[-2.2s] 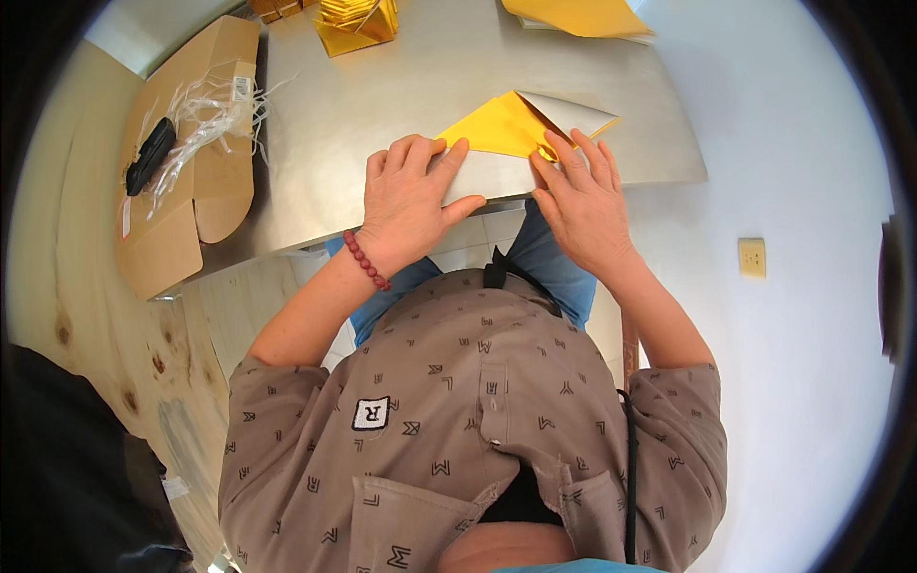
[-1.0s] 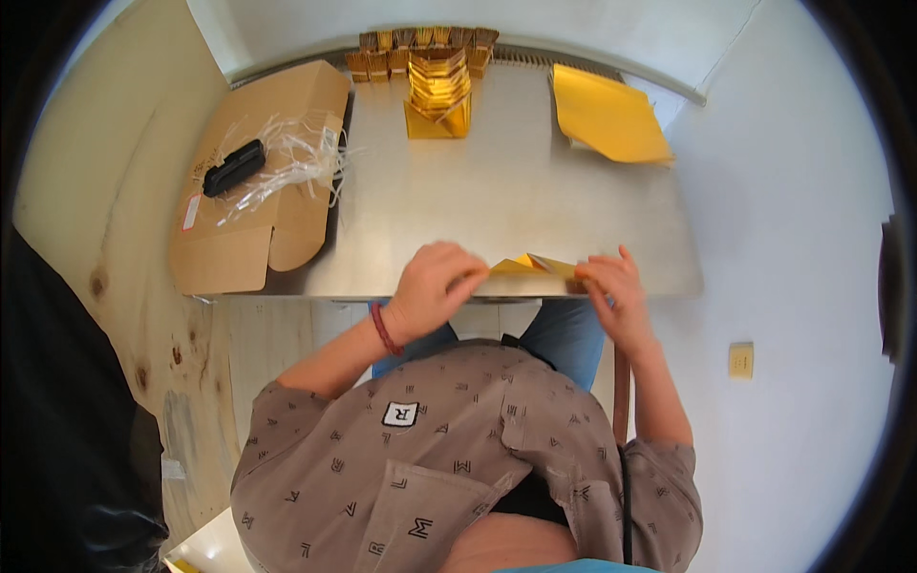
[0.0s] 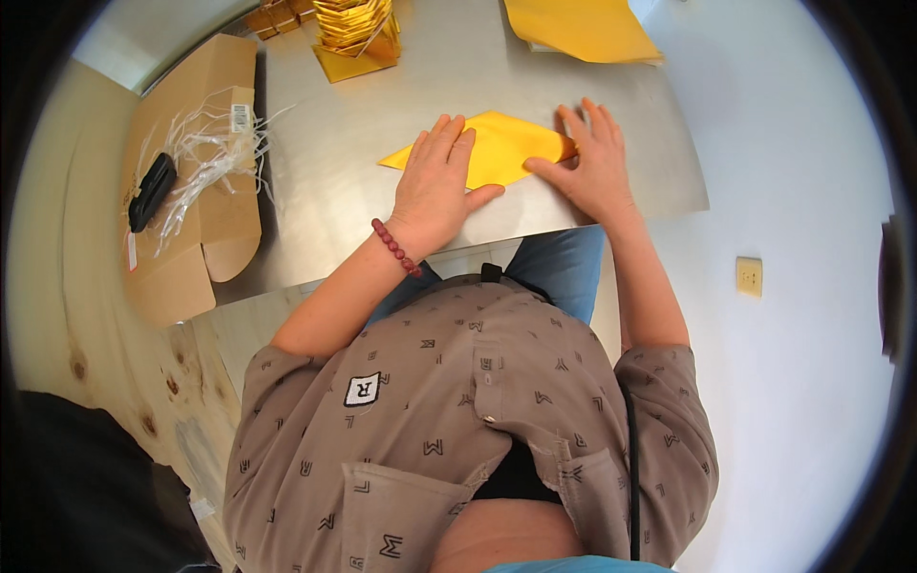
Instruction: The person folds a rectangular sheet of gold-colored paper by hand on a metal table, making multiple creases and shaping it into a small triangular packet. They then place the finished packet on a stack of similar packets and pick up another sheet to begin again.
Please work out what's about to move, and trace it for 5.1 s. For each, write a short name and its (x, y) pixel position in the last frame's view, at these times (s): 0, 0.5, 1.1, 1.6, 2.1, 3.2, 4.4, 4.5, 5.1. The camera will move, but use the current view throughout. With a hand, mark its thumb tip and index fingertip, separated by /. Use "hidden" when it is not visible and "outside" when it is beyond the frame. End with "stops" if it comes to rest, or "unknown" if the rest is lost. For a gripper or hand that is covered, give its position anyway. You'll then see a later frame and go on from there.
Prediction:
folded gold paper sheet: (497, 148) (495, 146) (482, 151) (470, 155) (479, 154) (472, 155) stops
left hand: (493, 187)/(468, 132) (496, 186)/(474, 130) (469, 192)/(455, 144) (391, 217)/(381, 175) (402, 218)/(406, 196) (394, 178)/(387, 159) (395, 152)/(392, 146) (394, 153)/(392, 144) (386, 164)/(388, 138)
right hand: (533, 162)/(565, 110) (539, 139)/(532, 116) (506, 139)/(488, 112) (509, 141)/(489, 114) stops

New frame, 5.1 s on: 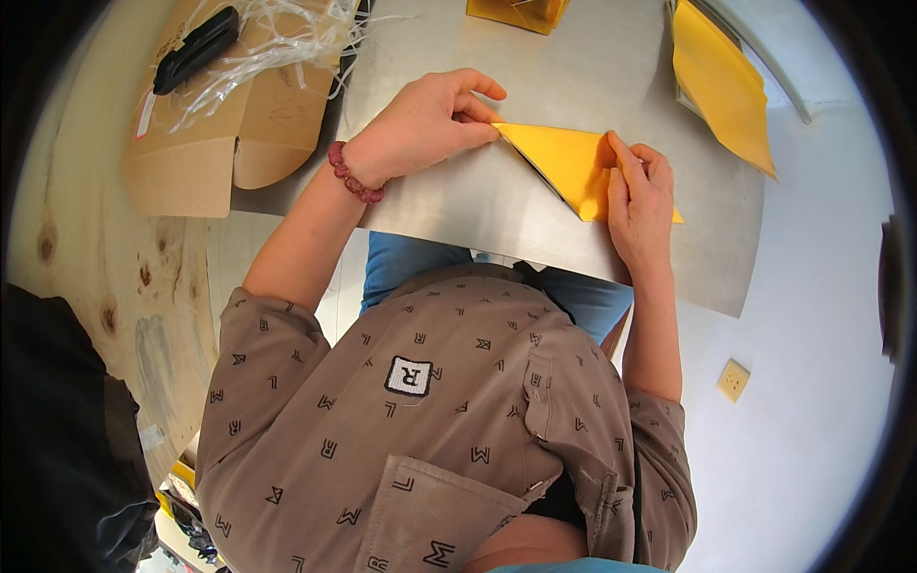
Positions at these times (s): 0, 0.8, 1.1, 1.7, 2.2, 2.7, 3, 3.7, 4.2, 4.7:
left hand: (490, 131)/(501, 103) (501, 125)/(501, 101) (496, 127)/(495, 96) (528, 128)/(501, 141) (518, 128)/(483, 135) (487, 135)/(470, 135) (467, 115)/(452, 111) (525, 167)/(540, 141) (526, 202)/(541, 166) (543, 223)/(554, 180)
right hand: (618, 173)/(611, 139) (618, 173)/(611, 139) (617, 173)/(610, 139) (617, 172)/(610, 137) (614, 171)/(608, 137) (612, 169)/(607, 137) (611, 169)/(606, 137) (614, 220)/(617, 195) (621, 153)/(627, 136) (602, 148)/(615, 123)

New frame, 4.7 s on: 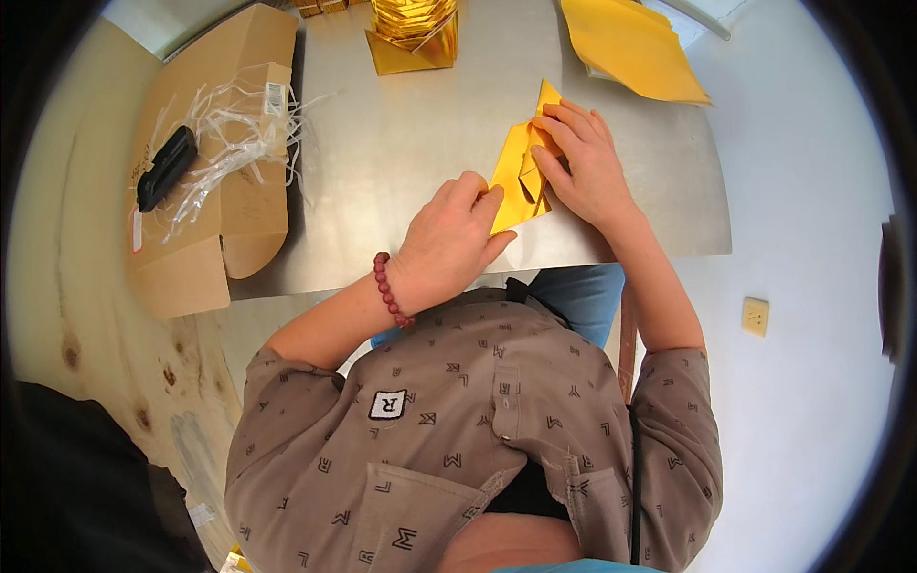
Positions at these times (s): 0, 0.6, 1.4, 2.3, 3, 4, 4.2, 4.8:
left hand: (505, 236)/(501, 194) (518, 251)/(523, 207) unknown
right hand: (538, 149)/(541, 122) (526, 150)/(531, 117) (521, 151)/(524, 116) (518, 151)/(523, 116) (564, 142)/(564, 109) (559, 236)/(541, 206) (560, 248)/(543, 218) (568, 240)/(558, 212)

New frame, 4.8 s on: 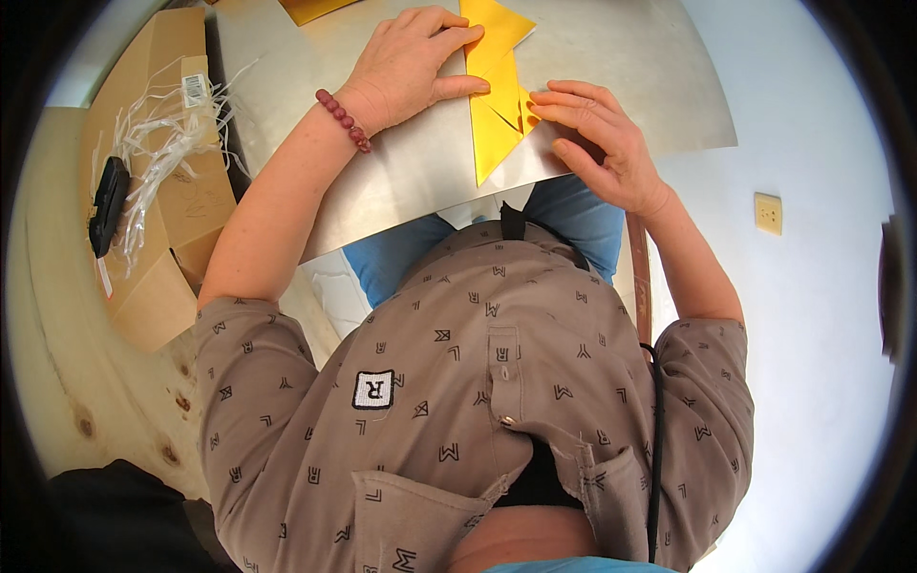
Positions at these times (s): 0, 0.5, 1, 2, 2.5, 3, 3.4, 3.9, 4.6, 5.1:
folded gold paper sheet: (499, 83) (500, 105) (504, 113) (504, 114) (503, 98) (504, 92) (507, 105) (543, 138) (522, 86) (519, 83)
left hand: (475, 82)/(476, 29) (486, 124)/(480, 58) (489, 138)/(484, 71) (479, 151)/(489, 70) (470, 137)/(487, 73) (484, 113)/(480, 72) (484, 126)/(483, 84) (522, 155)/(503, 97) (513, 105)/(520, 111) (510, 102)/(509, 116)
right hand: (555, 147)/(536, 119) (536, 183)/(528, 135) (534, 189)/(528, 153) (537, 175)/(530, 162) (528, 145)/(544, 151) (529, 138)/(544, 142) (537, 204)/(539, 208) (550, 191)/(537, 180) (568, 150)/(554, 135) (573, 135)/(563, 137)

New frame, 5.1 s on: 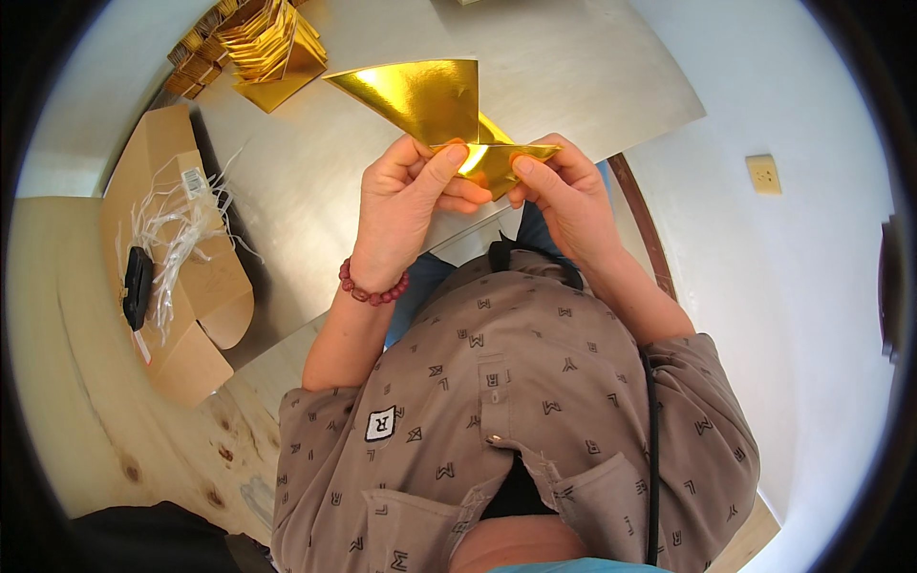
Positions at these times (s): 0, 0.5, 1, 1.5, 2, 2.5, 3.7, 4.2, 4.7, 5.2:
left hand: (453, 146)/(459, 157) (455, 149)/(461, 157) (459, 153)/(468, 156) (453, 133)/(465, 140) (457, 129)/(465, 144) (457, 122)/(464, 144) (507, 171)/(501, 168) (505, 179)/(504, 174) (500, 195)/(500, 189) (501, 196)/(495, 192)
right hand: (520, 160)/(514, 163) (532, 150)/(523, 159) (548, 142)/(542, 165) (537, 153)/(509, 171) (524, 158)/(515, 175) (507, 169)/(499, 177) (516, 158)/(513, 157) (514, 156)/(514, 164) (539, 150)/(548, 170) (500, 173)/(506, 150)

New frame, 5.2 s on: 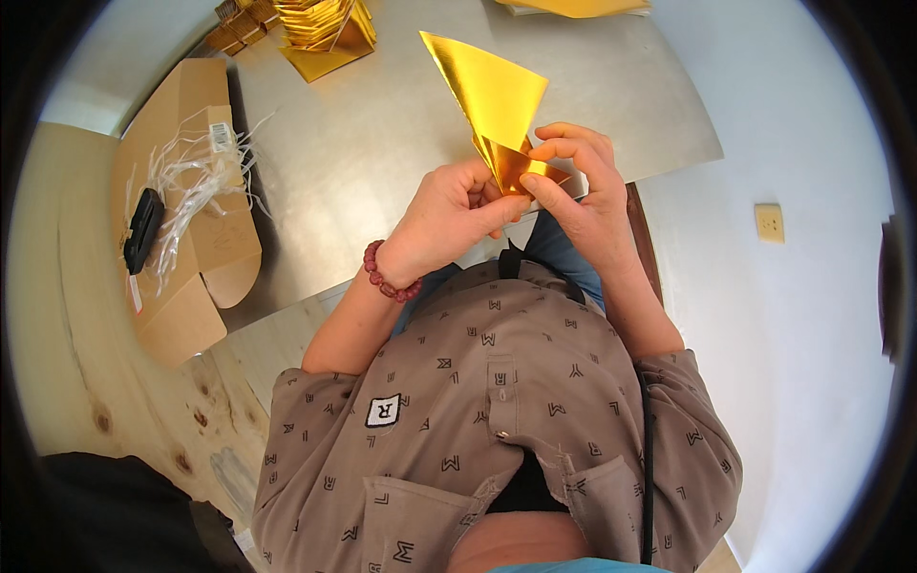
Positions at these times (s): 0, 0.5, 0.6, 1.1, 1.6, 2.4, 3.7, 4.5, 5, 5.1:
left hand: (524, 201)/(518, 197) (475, 149)/(492, 147) (454, 134)/(481, 133) (442, 131)/(470, 128) (436, 133)/(471, 127) (441, 134)/(474, 127) (459, 142)/(484, 142) stops
right hand: (527, 179)/(537, 159) (514, 181)/(533, 174) (512, 183)/(531, 176) (525, 178)/(540, 178) (531, 172)/(549, 177) (535, 175)/(552, 178) (524, 178)/(542, 176) (542, 171)/(555, 179) stops

